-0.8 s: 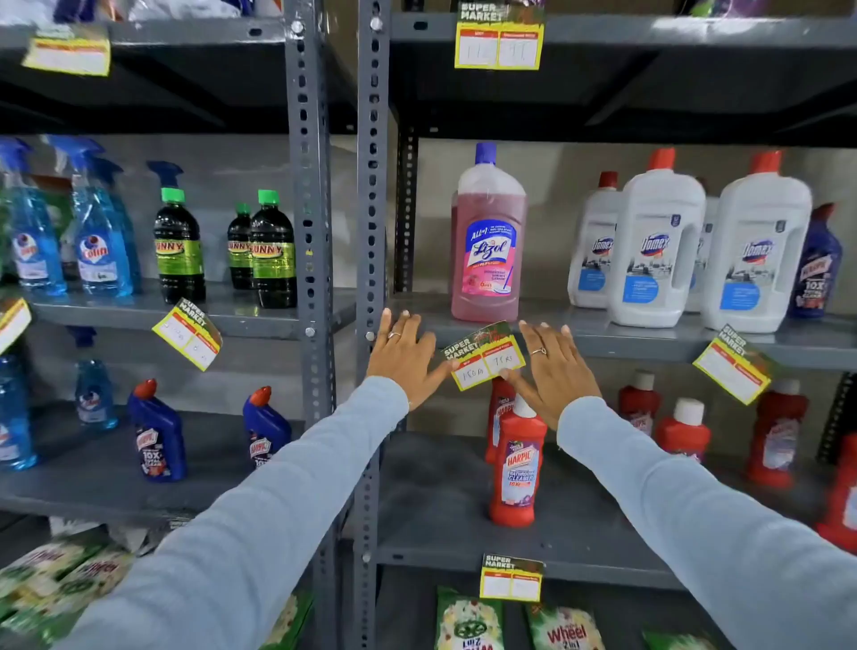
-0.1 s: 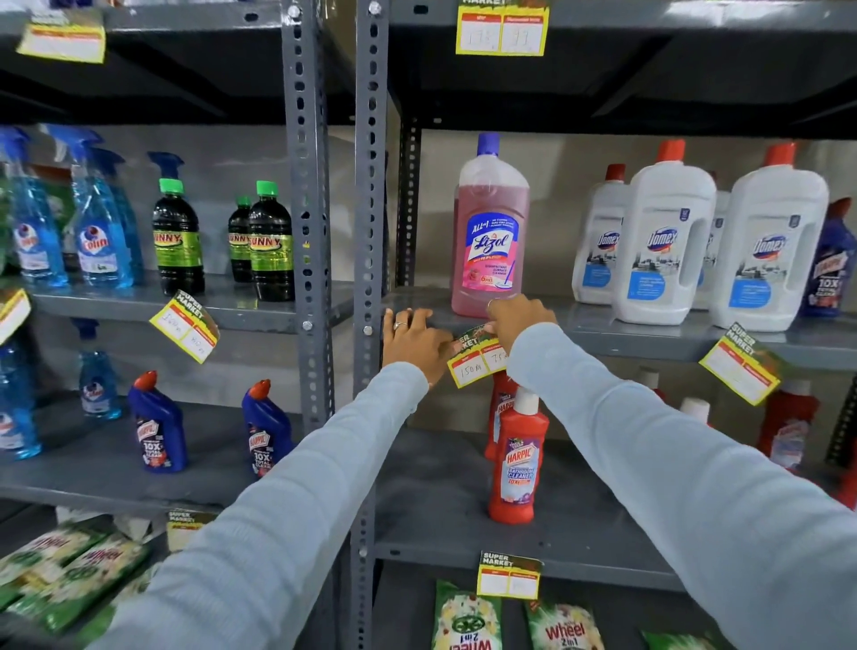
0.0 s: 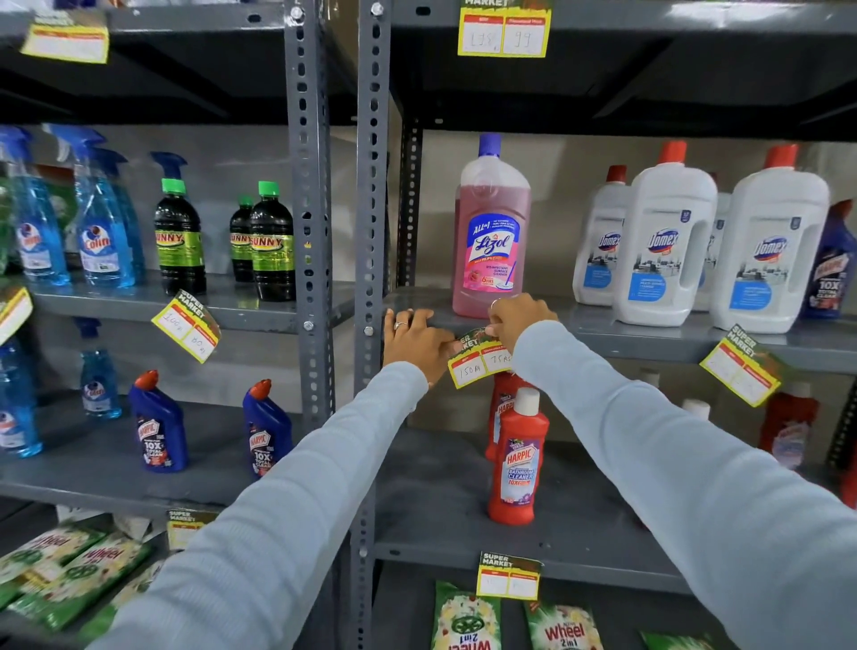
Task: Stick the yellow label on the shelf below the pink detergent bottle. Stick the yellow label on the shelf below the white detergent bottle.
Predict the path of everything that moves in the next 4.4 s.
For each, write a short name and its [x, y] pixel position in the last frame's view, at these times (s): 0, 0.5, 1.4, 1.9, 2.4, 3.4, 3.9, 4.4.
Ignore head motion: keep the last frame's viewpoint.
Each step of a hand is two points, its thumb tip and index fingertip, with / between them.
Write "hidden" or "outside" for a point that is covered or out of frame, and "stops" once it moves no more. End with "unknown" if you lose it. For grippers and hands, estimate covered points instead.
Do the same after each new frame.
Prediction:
yellow price label: [478, 359] [470, 387] [473, 354] stops
yellow price label: [742, 366] [742, 366] [742, 366] [742, 366] [753, 355] [774, 406] [774, 375] [772, 372]
left hand: [459, 339]/[454, 340] [452, 360]/[447, 360] [457, 330]/[434, 332] [428, 337]/[429, 319] [644, 345]/[636, 317] [737, 374]/[726, 382] [745, 353]/[728, 362] [738, 350]/[731, 338]
right hand: [488, 335]/[497, 328] [491, 376]/[502, 360] [484, 330]/[520, 330] [503, 332]/[523, 331] [730, 353]/[768, 331] [784, 389]/[780, 386] [786, 360]/[786, 351] [789, 349]/[809, 333]

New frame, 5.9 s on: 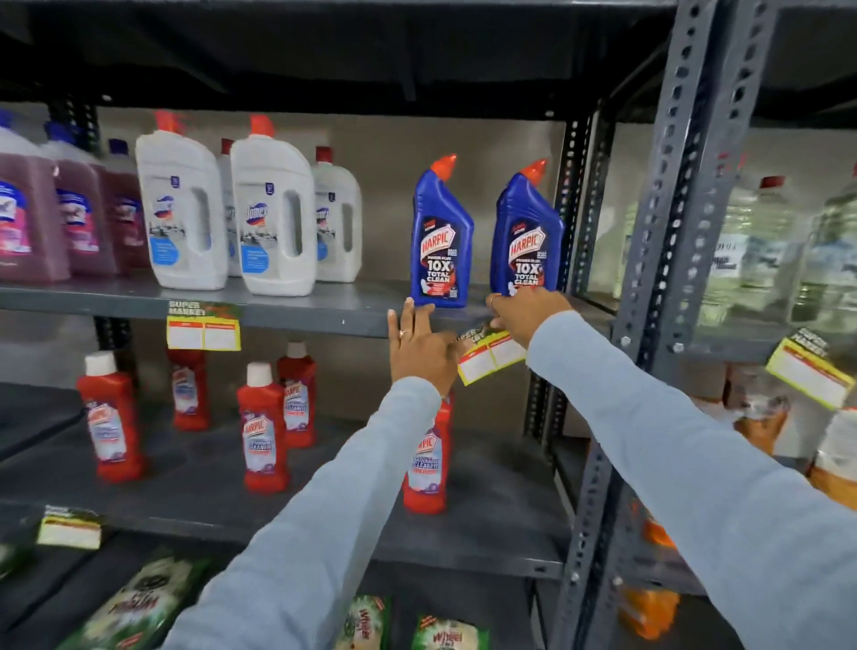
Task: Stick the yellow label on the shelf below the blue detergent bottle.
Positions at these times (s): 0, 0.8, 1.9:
yellow price label: [487, 354] [487, 372] [484, 352]
left hand: [464, 339]/[454, 339] [468, 344]/[458, 338] [466, 325]/[440, 326]
right hand: [503, 325]/[499, 302] [504, 357]/[514, 342] [479, 325]/[527, 313]

